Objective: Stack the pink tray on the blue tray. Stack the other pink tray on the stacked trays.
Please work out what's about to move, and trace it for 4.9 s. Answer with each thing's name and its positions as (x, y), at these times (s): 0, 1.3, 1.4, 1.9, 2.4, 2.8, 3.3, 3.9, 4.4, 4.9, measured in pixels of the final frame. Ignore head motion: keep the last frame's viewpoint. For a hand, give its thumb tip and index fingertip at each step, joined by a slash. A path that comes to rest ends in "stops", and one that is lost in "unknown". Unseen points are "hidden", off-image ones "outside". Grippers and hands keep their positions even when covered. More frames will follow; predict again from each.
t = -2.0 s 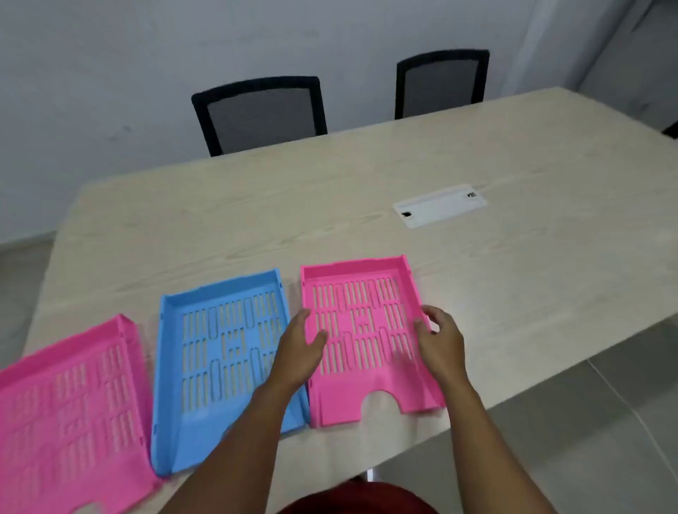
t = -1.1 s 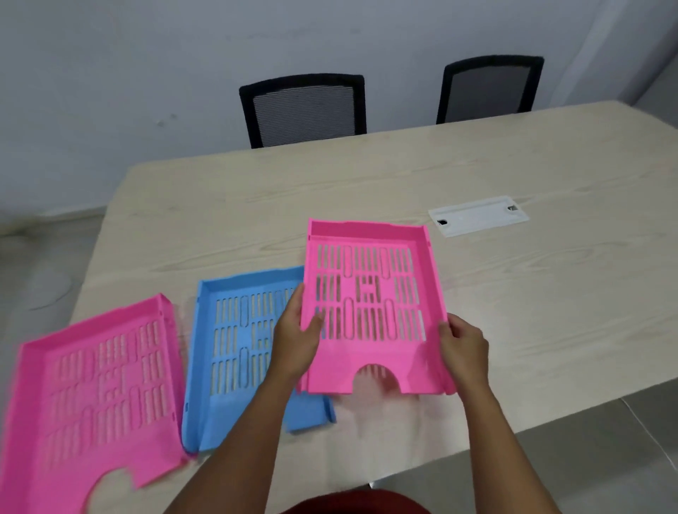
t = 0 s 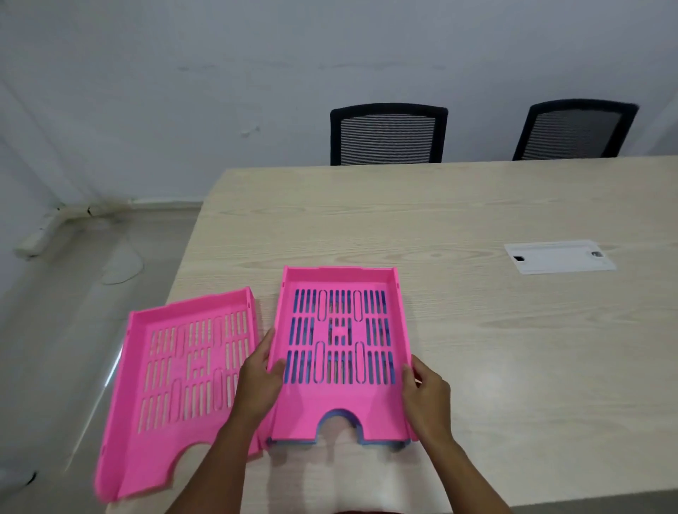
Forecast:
pink plastic tray: (340, 346) (354, 345) (354, 345) (354, 345) (354, 345) (354, 345) (354, 345) (354, 345) (357, 338) (341, 353)
blue plastic tray: (340, 360) (340, 360) (340, 360) (340, 360) (340, 360) (340, 360) (340, 360) (340, 360) (359, 344) (345, 358)
pink plastic tray: (191, 378) (201, 376) (204, 375) (193, 360) (306, 313) (352, 331) (356, 330) (358, 329) (354, 333) (337, 347)
left hand: (284, 364)/(271, 326) (122, 410)/(114, 398) (110, 425)/(93, 414) (103, 433)/(83, 435) (219, 362)/(207, 366) (284, 365)/(276, 368) (291, 363)/(286, 358) (305, 319)/(285, 317) (310, 325)/(306, 327) (290, 353)/(287, 350)
right hand: (409, 368)/(397, 374) (222, 368)/(234, 338) (221, 377)/(243, 344) (239, 366)/(231, 358) (370, 327)/(375, 307) (423, 347)/(415, 323) (431, 345)/(422, 326) (420, 315)/(417, 316) (413, 314)/(398, 324) (394, 321)/(382, 330)

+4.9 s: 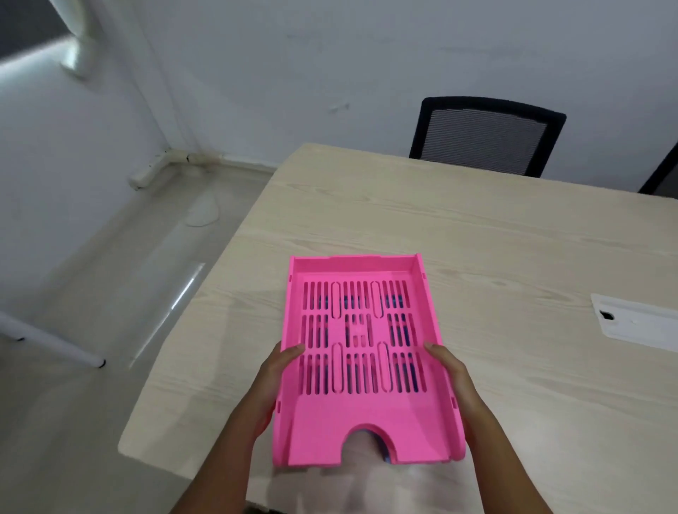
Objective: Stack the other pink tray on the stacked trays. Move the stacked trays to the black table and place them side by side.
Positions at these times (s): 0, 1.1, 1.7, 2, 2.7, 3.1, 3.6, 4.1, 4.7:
pink plastic tray: (360, 358) (3, 425) outside outside outside outside stops
blue plastic tray: (360, 367) (32, 425) outside outside outside outside stops
pink plastic tray: (360, 349) outside outside outside outside outside outside outside outside
left hand: (305, 345)/(307, 338) outside outside outside outside outside outside outside outside
right hand: (423, 346)/(408, 352) (15, 368)/(17, 386) outside outside outside outside outside outside outside

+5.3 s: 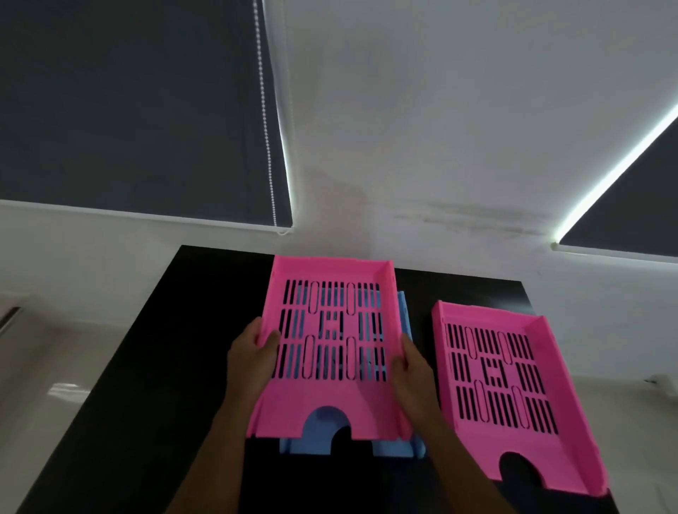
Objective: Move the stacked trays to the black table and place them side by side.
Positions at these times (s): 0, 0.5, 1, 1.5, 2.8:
pink plastic tray: (331, 337) (200, 354) (209, 364) (227, 352) (227, 352)
blue plastic tray: (352, 371) (352, 371) (352, 371) (352, 371) (359, 352)
left hand: (274, 332)/(279, 324) (120, 351)/(123, 358) (144, 360)/(136, 353) (296, 371)/(267, 341) (305, 362)/(295, 328)
right hand: (397, 358)/(397, 332) (248, 364)/(236, 348) (254, 367)/(247, 353) (409, 375)/(445, 377) (417, 391)/(430, 361)

